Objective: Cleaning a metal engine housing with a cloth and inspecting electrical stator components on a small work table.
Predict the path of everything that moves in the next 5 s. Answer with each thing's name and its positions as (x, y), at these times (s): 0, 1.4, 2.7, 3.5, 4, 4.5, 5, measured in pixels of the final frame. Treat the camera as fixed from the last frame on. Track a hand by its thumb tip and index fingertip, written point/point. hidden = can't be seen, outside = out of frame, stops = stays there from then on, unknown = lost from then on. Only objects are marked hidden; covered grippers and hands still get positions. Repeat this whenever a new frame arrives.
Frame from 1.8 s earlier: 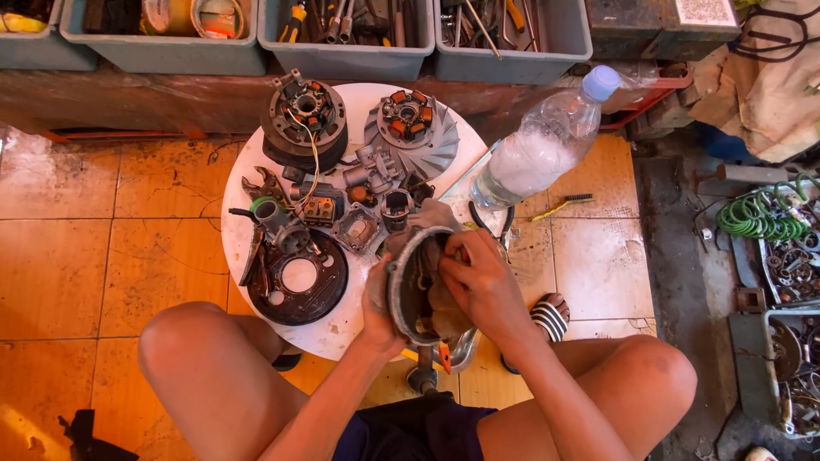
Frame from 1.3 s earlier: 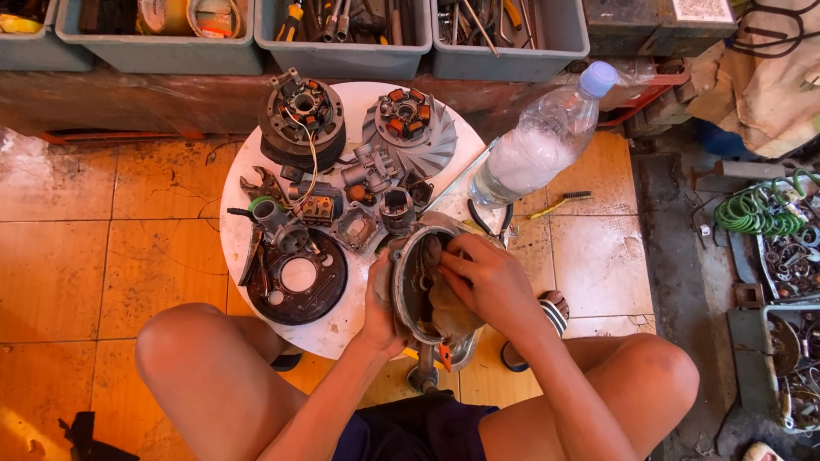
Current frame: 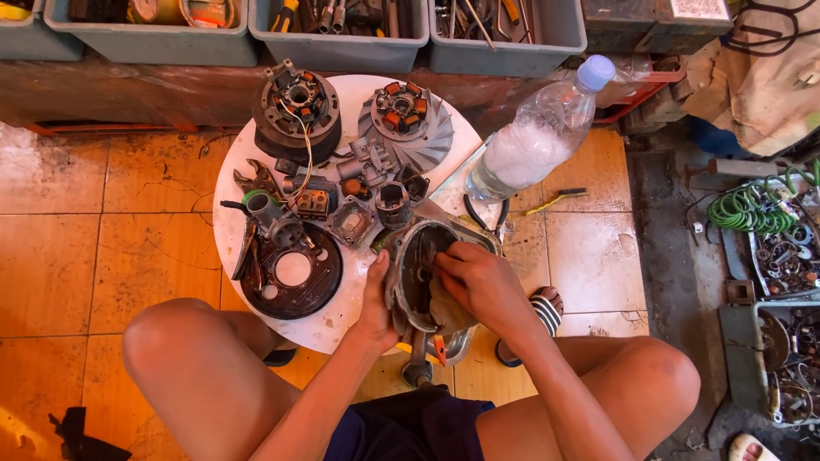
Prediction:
round metal engine housing: (429, 277) (429, 283) (407, 247) (405, 249) (412, 253) stops
gray-brown cleaning cloth: (448, 301) (447, 306) (422, 293) (417, 302) (450, 264) (434, 291) (446, 266)
left hand: (383, 248)/(430, 249) (405, 272)/(434, 269) (369, 239)/(430, 234) (400, 281)/(427, 259) (408, 288)/(398, 324) (413, 298)/(425, 302) (369, 300)/(394, 278)
right hand: (440, 273)/(435, 265) (433, 272)/(435, 267) (427, 317)/(420, 281) (421, 319)/(418, 300) (450, 269)/(460, 254) (434, 314)/(434, 301) (444, 284)/(452, 268)

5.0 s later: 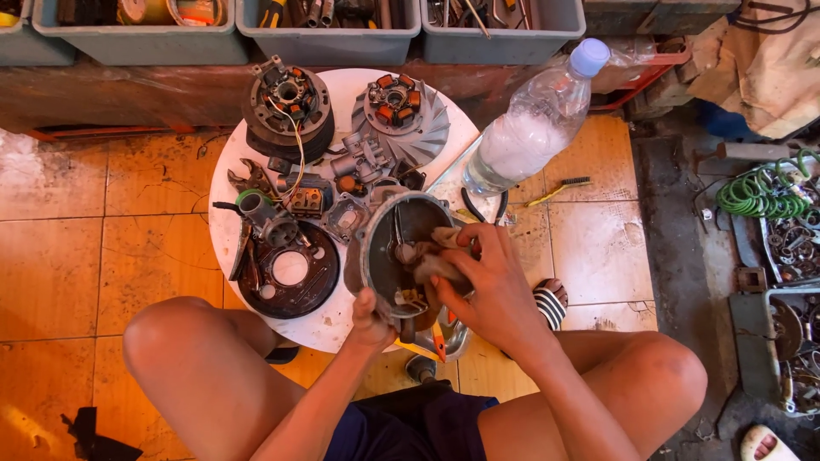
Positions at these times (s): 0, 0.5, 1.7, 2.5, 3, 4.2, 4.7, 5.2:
round metal engine housing: (409, 254) (386, 249) (388, 266) (421, 284) (411, 279) (413, 264) stops
gray-brown cleaning cloth: (439, 261) (415, 289) (451, 255) (418, 279) (419, 282) (428, 283) (440, 251) (415, 264)
left hand: (368, 296)/(393, 274) (319, 261)/(374, 219) (308, 245)/(380, 206) (379, 266)/(419, 248) (362, 273)/(402, 266) (345, 274)/(406, 249) (366, 273)/(405, 244) (373, 273)/(405, 248)
right hand: (438, 279)/(445, 263) (423, 299)/(414, 275) (456, 263)/(460, 249) (395, 297)/(391, 288) (392, 314)/(379, 306) (381, 320)/(380, 297) (451, 254)/(456, 242) (415, 290)/(395, 285)

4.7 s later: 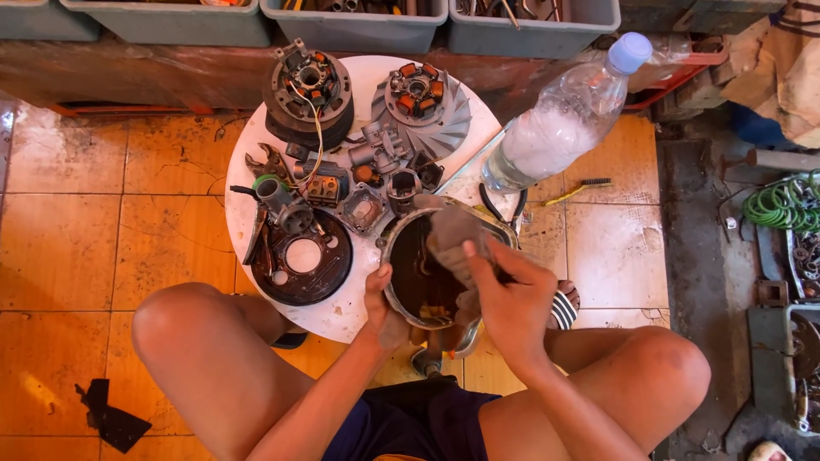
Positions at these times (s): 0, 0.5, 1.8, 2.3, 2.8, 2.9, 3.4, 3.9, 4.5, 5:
gray-brown cleaning cloth: (457, 250) (431, 261) (440, 258) (439, 263) (449, 262) (449, 262) (438, 263) (442, 260) (465, 260) (436, 264)
left hand: (380, 267)/(420, 239) (386, 266)/(419, 243) (374, 266)/(412, 249) (390, 270)/(421, 241) (382, 262)/(425, 236) (395, 264)/(442, 244) (401, 269)/(419, 256) (419, 274)/(432, 266) (421, 305)/(413, 293) (408, 295)/(398, 274)
right hand: (469, 254)/(475, 242) (430, 288)/(409, 281) (406, 301)/(392, 296) (404, 291)/(391, 289) (441, 298)/(419, 300) (442, 257)/(432, 249) (448, 303)/(440, 313) (437, 297)/(435, 304) (463, 264)/(467, 260) (433, 284)/(434, 281)

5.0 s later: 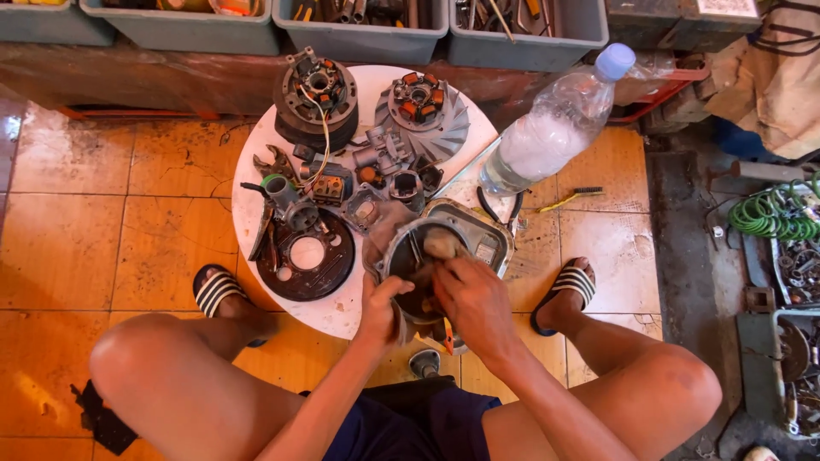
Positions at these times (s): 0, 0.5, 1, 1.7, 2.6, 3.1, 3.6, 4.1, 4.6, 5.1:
gray-brown cleaning cloth: (437, 256) (435, 262) (433, 262) (423, 265) (394, 244) (434, 247) (428, 249) (453, 276) (445, 257) (440, 265)
left hand: (409, 288)/(399, 268) (410, 289)/(404, 251) (409, 288)/(396, 246) (397, 285)/(382, 243) (410, 271)/(390, 242) (393, 260)/(383, 237) (404, 239)/(393, 216) (388, 258)/(388, 239) (406, 263)/(390, 238) (393, 251)/(384, 232)
right hand: (435, 276)/(435, 273) (434, 287)/(435, 288) (428, 305)/(434, 303) (417, 302)/(427, 308) (416, 257)/(413, 251) (433, 258)/(438, 258) (410, 281)/(403, 279) (447, 251)/(452, 251) (412, 286)/(401, 285) (454, 300)/(447, 322)

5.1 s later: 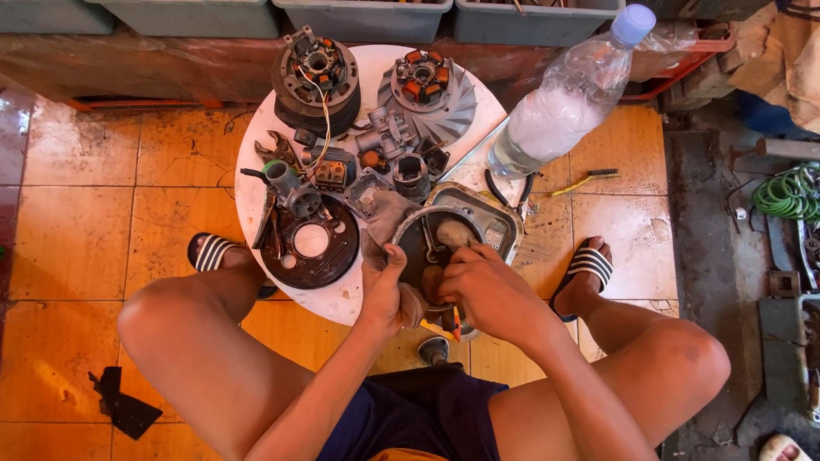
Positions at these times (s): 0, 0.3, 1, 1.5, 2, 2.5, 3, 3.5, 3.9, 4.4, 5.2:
round metal engine housing: (433, 261) (432, 258) (434, 267) (430, 267) (420, 245) (403, 225) (410, 217) (408, 218) (426, 227) (452, 223) (387, 241)
gray-brown cleaning cloth: (446, 252) (455, 247) (400, 243) (391, 239) (365, 223) (341, 227) (332, 217) (336, 219) (350, 192) (381, 179) (434, 190)
left hand: (397, 239)/(388, 219) (379, 227)/(390, 218) (401, 251)/(392, 239) (405, 244)/(393, 232) (369, 234)/(368, 224) (341, 213)/(350, 195) (343, 223)/(350, 194) (350, 214)/(354, 189) (376, 227)/(358, 189) (412, 277)/(374, 204) (435, 297)/(326, 216)
right hand: (460, 288)/(453, 311) (462, 246)/(448, 242) (453, 257)/(445, 243) (447, 293)/(448, 291) (490, 243)/(467, 241) (462, 249)/(443, 213) (457, 230)/(453, 208) (496, 214)/(441, 185) (476, 215)/(439, 203) (485, 222)/(462, 203) (398, 272)/(446, 217)

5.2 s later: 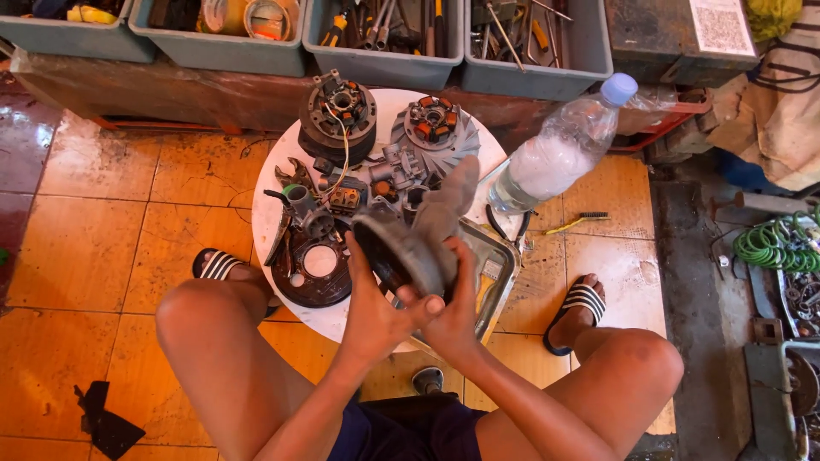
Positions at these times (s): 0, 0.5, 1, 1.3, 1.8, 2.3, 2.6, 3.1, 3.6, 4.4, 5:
round metal engine housing: (400, 259) (376, 272) (416, 287) (420, 285) (400, 303) (395, 286) (400, 286) (381, 281) (363, 274) (389, 300) (392, 301)
gray-brown cleaning cloth: (445, 215) (392, 234) (431, 229) (434, 235) (398, 257) (398, 253) (396, 254) (390, 281) (398, 296) (369, 249) (374, 243)
left hand: (444, 309)/(345, 233) (340, 284)/(379, 258) (421, 313)/(429, 253) (420, 314)/(435, 253) (390, 294)/(412, 269) (375, 244)/(411, 249) (381, 241)/(413, 249) (359, 242)/(403, 243) (348, 245)/(379, 241) (353, 266)/(402, 258) (350, 250)/(400, 266)
right hand: (408, 289)/(454, 240) (391, 298)/(391, 256) (443, 259)/(422, 235) (445, 262)/(429, 230) (403, 301)/(394, 265) (405, 280)/(400, 245) (399, 283)/(390, 252) (420, 335)/(403, 319) (404, 345)/(396, 323) (386, 298)/(373, 263) (389, 279)/(377, 256)

